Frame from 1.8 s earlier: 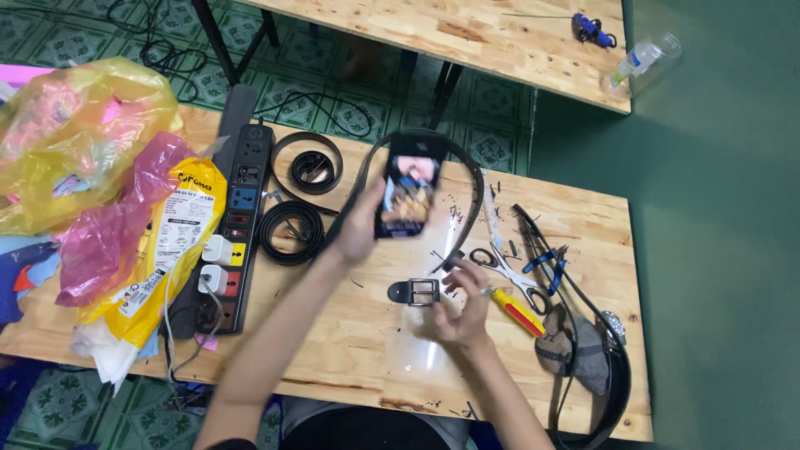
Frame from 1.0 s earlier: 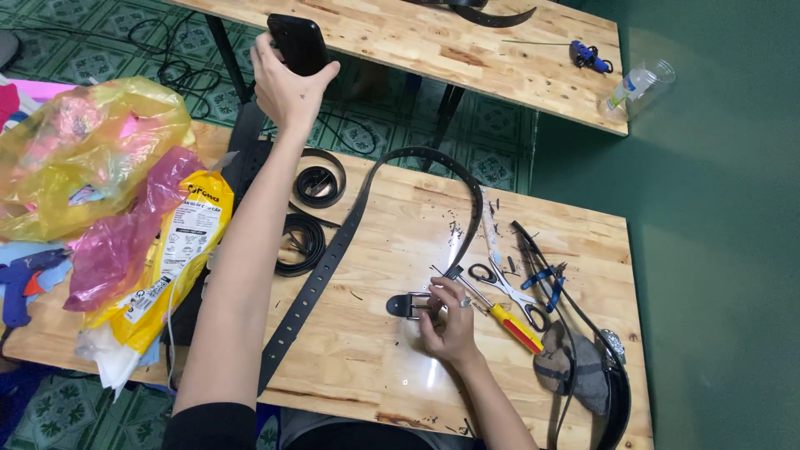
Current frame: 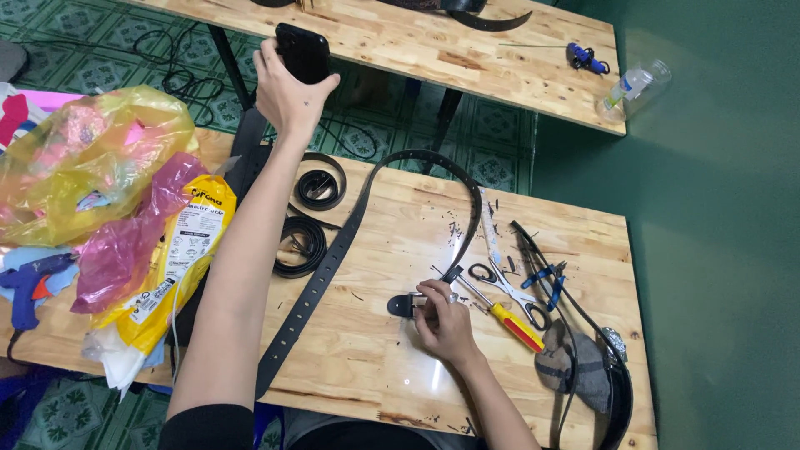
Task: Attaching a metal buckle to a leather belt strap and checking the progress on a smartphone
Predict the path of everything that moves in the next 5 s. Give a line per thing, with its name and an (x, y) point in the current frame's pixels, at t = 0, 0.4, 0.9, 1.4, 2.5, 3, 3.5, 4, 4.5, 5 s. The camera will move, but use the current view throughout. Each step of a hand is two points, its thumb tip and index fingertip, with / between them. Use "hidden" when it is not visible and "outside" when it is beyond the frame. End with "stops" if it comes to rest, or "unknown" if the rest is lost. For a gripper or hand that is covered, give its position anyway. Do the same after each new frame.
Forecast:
black smartphone: (304, 54) (297, 46) (298, 44) (299, 48) (198, 347) outside (175, 398) hidden hidden hidden
left hand: (336, 72)/(278, 48) (334, 68)/(270, 40) (332, 69)/(268, 36) (333, 70)/(271, 39) (136, 336)/(211, 303) outside/(34, 438) (187, 378)/(169, 374) (198, 415)/(180, 408) (144, 441)/(137, 428) unknown
right hand: (417, 310)/(418, 288) (416, 310)/(418, 289) (416, 311)/(413, 296) (417, 309)/(412, 297) (406, 319)/(402, 301) (416, 308)/(411, 293) (425, 303)/(421, 287) (429, 297)/(422, 283) (437, 296)/(433, 282) (443, 342)/(430, 347)

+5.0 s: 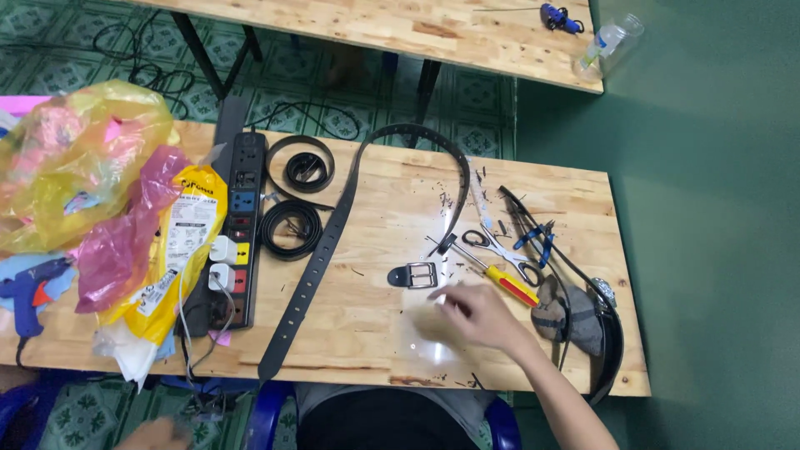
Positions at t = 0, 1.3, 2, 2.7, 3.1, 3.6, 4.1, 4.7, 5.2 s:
metal buckle with black leather tab: (415, 275) (415, 275) (415, 275) (415, 275) (415, 275) (413, 275) (426, 281) (449, 265) (455, 263)
right hand: (440, 304)/(428, 310) (454, 247)/(453, 240) (437, 248)/(447, 234) (437, 258)/(438, 245) (445, 255)/(453, 234) (425, 277)/(425, 261) (422, 294)/(423, 264) (443, 280)/(449, 249) (448, 272)/(453, 248)

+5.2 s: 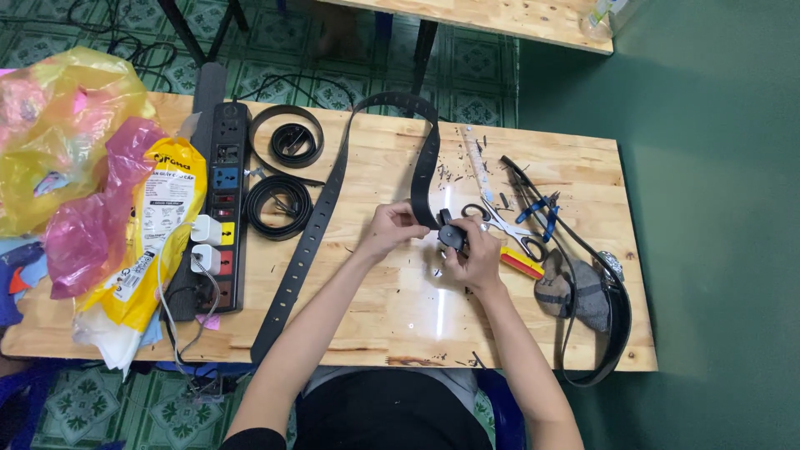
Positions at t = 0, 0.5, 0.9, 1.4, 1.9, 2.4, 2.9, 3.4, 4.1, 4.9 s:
right hand: (446, 248)/(451, 223) (438, 238)/(451, 219) (446, 233)/(460, 230) (456, 223)/(462, 226) (455, 223)/(456, 226) (462, 221)/(464, 223) (452, 227)/(447, 226) (446, 230)/(440, 229) (436, 236)/(437, 223) (435, 237)/(449, 207)

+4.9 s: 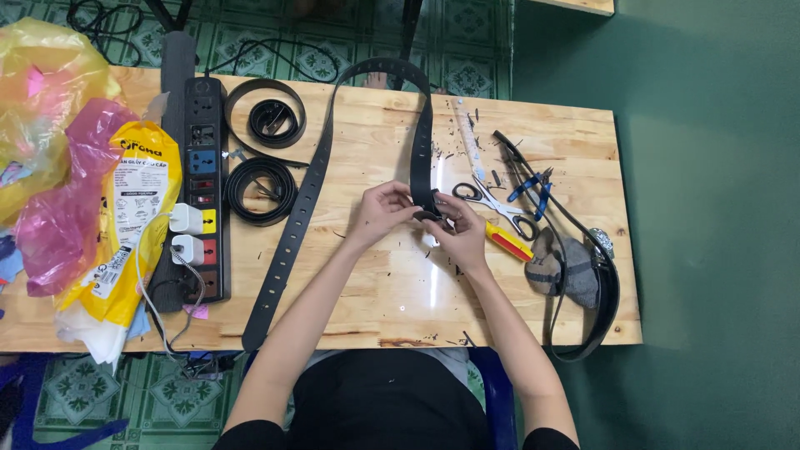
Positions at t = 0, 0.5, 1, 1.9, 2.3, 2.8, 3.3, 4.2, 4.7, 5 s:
metal buckle with black leather tab: (431, 217) (431, 215) (424, 221) (427, 229) (418, 222) (416, 220) (410, 227) (414, 228) (411, 237) (412, 235)
left hand: (420, 212)/(415, 192) (423, 213)/(416, 195) (417, 202)/(415, 191) (423, 208)/(422, 187) (416, 201)/(416, 187) (419, 203)/(419, 196) (423, 205)/(422, 203) (429, 215)/(423, 214) (428, 218)/(427, 209) (426, 217)/(424, 205)
right hand: (426, 220)/(440, 190) (428, 215)/(439, 199) (427, 213)/(434, 205) (437, 211)/(443, 205) (419, 221)/(428, 197) (417, 222)/(428, 205) (425, 215)/(433, 209) (427, 218)/(432, 213) (427, 217)/(436, 205) (429, 213)/(435, 204)

